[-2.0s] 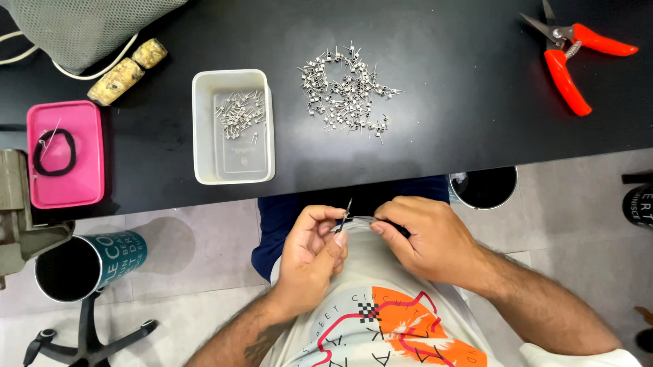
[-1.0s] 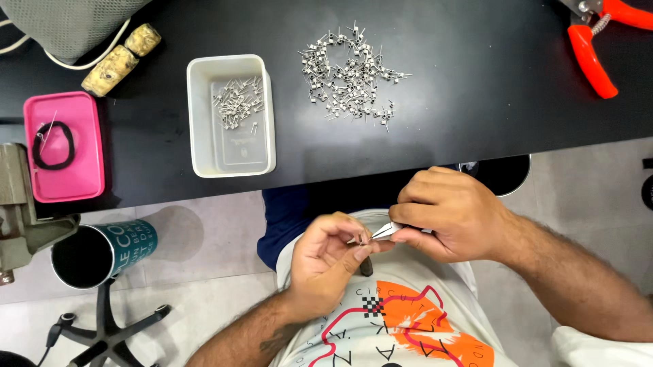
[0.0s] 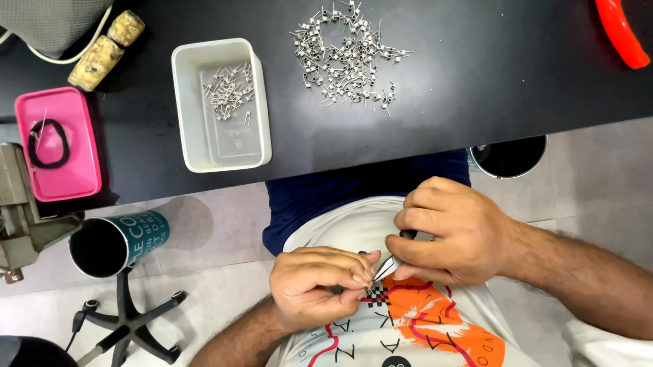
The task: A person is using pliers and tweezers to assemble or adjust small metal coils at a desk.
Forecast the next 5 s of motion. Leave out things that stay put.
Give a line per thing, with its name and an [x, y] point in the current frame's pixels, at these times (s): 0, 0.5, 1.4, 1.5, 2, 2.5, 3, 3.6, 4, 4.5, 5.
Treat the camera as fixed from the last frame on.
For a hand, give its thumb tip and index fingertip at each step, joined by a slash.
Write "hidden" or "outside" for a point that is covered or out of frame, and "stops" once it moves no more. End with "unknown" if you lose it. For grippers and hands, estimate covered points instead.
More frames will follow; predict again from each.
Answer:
black-handled needle-nose pliers: [398, 255] [415, 224] [404, 246] [403, 248] [405, 247] [402, 254] [403, 246] [398, 257] [400, 255] [401, 259] [402, 247]
thin metal rod tool with black handle: [365, 277] [372, 274] [365, 267] [365, 267] [365, 272] [370, 273] [363, 272] [359, 263] stops
small metal coil: [370, 283] [375, 274] [369, 266] [370, 266] [371, 283] [372, 278] [365, 271] [368, 277] [368, 278] [370, 279] [368, 274]
left hand: [368, 288]/[360, 281] [372, 276]/[368, 267] [372, 272]/[359, 272] [373, 273]/[360, 272] [360, 285]/[364, 280] [366, 277]/[365, 277] [362, 275]/[362, 262] [369, 282]/[361, 278] [367, 281]/[362, 279] [370, 280]/[364, 277] [366, 276]/[363, 271]
right hand: [396, 274]/[393, 245] [413, 238]/[411, 216] [401, 263]/[403, 238] [399, 264]/[399, 239] [402, 265]/[404, 237] [398, 271]/[398, 246] [398, 259]/[402, 233] [385, 273]/[397, 243] [386, 272]/[399, 240] [387, 277]/[404, 244] [398, 264]/[402, 234]

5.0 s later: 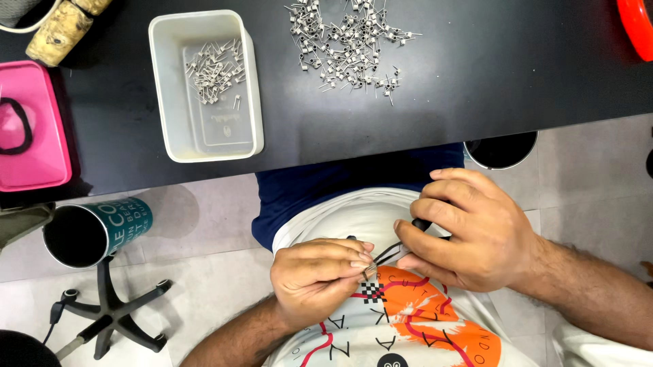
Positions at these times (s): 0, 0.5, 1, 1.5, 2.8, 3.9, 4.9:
black-handled needle-nose pliers: [404, 244] [403, 247] [431, 203] [407, 180] [396, 187] [521, 68] [526, 34]
thin metal rod tool with black handle: [359, 259] [359, 256] [374, 217] [349, 199] [354, 189] [341, 208] [387, 179]
red-handled cutters: [636, 22] [636, 22] [636, 22] [636, 22] [636, 22] [636, 22] [454, 203]
small metal coil: [367, 271] [368, 267] [400, 208] [365, 166] [360, 173] [364, 190] [387, 142]
left hand: [365, 273]/[362, 268] [370, 269]/[362, 267] [396, 226]/[397, 208] [362, 197]/[363, 167] [361, 197]/[360, 171] [347, 217]/[364, 188] [390, 175]/[387, 143]
right hand: [401, 262]/[403, 230] [384, 264]/[400, 232] [396, 203]/[401, 202] [397, 182]/[398, 164] [386, 193]/[392, 167] [520, 88]/[518, 52] [468, 229]/[413, 187]

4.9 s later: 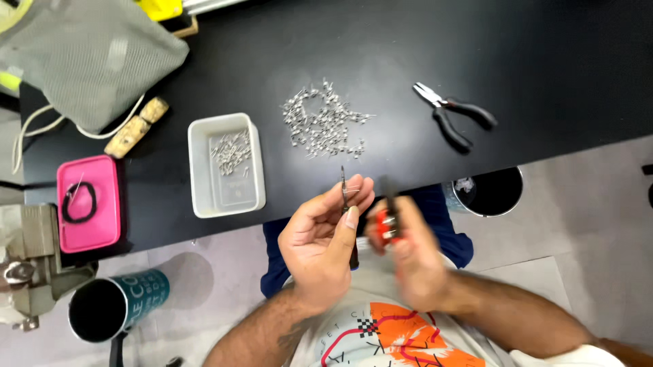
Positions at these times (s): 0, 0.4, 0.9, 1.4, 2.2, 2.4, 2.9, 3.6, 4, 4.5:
black-handled needle-nose pliers: [449, 110] [449, 110] [449, 110] [449, 110] [417, 111] [364, 167] [459, 127] [455, 139] [422, 221] [387, 227]
thin metal rod tool with black handle: [348, 216] [357, 206] [371, 204] [191, 208] [192, 210] [253, 243] [316, 242] [337, 246] [353, 246] [342, 257]
red-handled cutters: [389, 226] [372, 227] [385, 223] [538, 92] [516, 65] stops
small metal coil: [345, 190] [355, 184] [379, 189] hidden hidden hidden hidden hidden hidden hidden
small metal coil: hidden hidden hidden hidden hidden hidden hidden hidden [377, 226] [361, 237]
small bunch of metal coils: [354, 150] [354, 150] [354, 150] [354, 150] [354, 150] [351, 158] [407, 130] stops
left hand: [350, 213]/[345, 190] [362, 210]/[354, 185] [378, 211]/[380, 186] [215, 210]/[236, 184] [212, 198]/[208, 167] [275, 235]/[276, 212] [321, 247]/[326, 226] [346, 248]/[355, 233] [360, 247]/[369, 232] [355, 259]/[357, 238]
right hand: [402, 246]/[373, 223] [386, 237]/[366, 187] [394, 228]/[389, 187] [521, 101]/[531, 73] [424, 131]/[422, 110] [370, 161]/[342, 159] [447, 128]/[443, 125] [432, 142]/[431, 146] [383, 228]/[391, 223] [358, 249]/[368, 225]

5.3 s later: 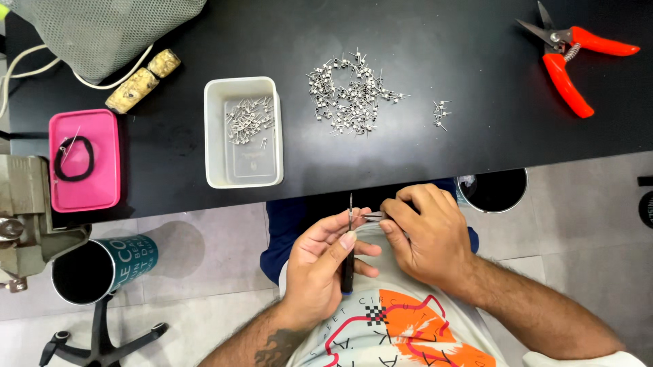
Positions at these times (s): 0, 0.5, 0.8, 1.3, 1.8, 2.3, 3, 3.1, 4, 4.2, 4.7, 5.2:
black-handled needle-nose pliers: [390, 218] [390, 226] [385, 231] [392, 220] [403, 222] [403, 223] [392, 219] [391, 221] [394, 232] [397, 236] [406, 253] [405, 258]
thin metal rod tool with black handle: [349, 245] [346, 234] [344, 247] [352, 230] [355, 244] [353, 273] [350, 232] [350, 232] [356, 251] [367, 262] [374, 282] [377, 285]
small metal coil: [352, 215] [351, 221] [354, 233] [362, 214] [369, 229] [375, 244] [357, 212] [358, 214] [357, 237] [365, 248] [377, 276] [380, 284]
left hand: [351, 238]/[357, 215] [348, 243]/[338, 234] [347, 221]/[343, 263] [357, 241]/[360, 216] [368, 247]/[378, 232] [367, 263]/[378, 244] [354, 238]/[357, 215] [354, 238]/[354, 216] [362, 273]/[364, 227] [365, 258]/[355, 246] [372, 288]/[371, 279] [380, 288]/[370, 281]
right hand: [386, 220]/[387, 212] [378, 228]/[390, 223] [375, 237]/[381, 232] [383, 220]/[383, 226] [378, 221]/[371, 226] [384, 247]/[369, 204] [383, 219]/[384, 218] [383, 222]/[386, 222] [386, 239]/[391, 227] [393, 244]/[397, 229] [401, 267]/[405, 244] [399, 277]/[401, 248]

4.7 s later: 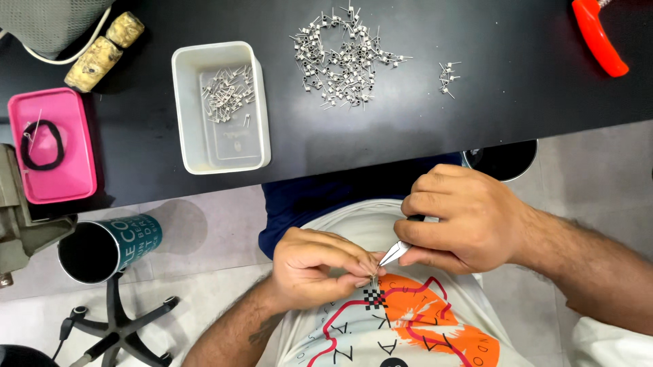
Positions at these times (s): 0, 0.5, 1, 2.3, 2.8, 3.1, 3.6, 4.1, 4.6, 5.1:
black-handled needle-nose pliers: [406, 244] [405, 249] [419, 222] [416, 254] [413, 259] [410, 246] [409, 259] [411, 246] [412, 260] [412, 246]
right hand: [400, 261]/[405, 233] [398, 272]/[400, 238] [414, 235]/[414, 217] [413, 273]/[412, 244] [401, 278]/[411, 247] [406, 264]/[407, 240] [395, 278]/[408, 245] [403, 265]/[412, 236] [398, 278]/[414, 243] [403, 263]/[414, 235]

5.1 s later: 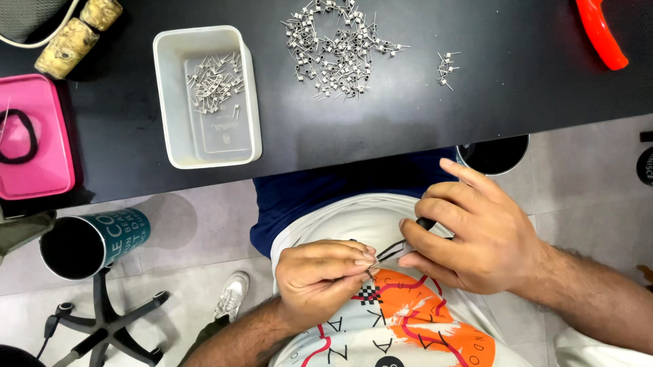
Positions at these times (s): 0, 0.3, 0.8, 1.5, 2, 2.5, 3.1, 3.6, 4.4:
black-handled needle-nose pliers: [408, 243] [405, 249] [421, 208] [402, 186] [400, 193] [390, 194] [390, 192] [388, 198] [383, 203]
thin metal rod tool with black handle: [362, 262] [361, 261] [359, 212] [341, 201] [345, 205] [352, 201] [348, 205] [342, 210] [341, 210]
small metal coil: [371, 271] [371, 269] [387, 207] [356, 178] [358, 183] [359, 182] [359, 185] [357, 191] [354, 189]
left hand: [367, 269]/[367, 267] [371, 271]/[363, 269] [368, 224]/[365, 216] [351, 208]/[353, 172] [353, 216]/[354, 182] [363, 208]/[360, 178] [355, 214]/[359, 183] [354, 220]/[354, 191] [353, 216]/[355, 187]
right hand: [399, 260]/[411, 231] [389, 266]/[404, 237] [397, 217]/[398, 203] [391, 187]/[392, 170] [393, 196]/[401, 170] [381, 197]/[393, 175] [385, 195]/[392, 173] [383, 203]/[391, 178] [372, 201]/[385, 186]

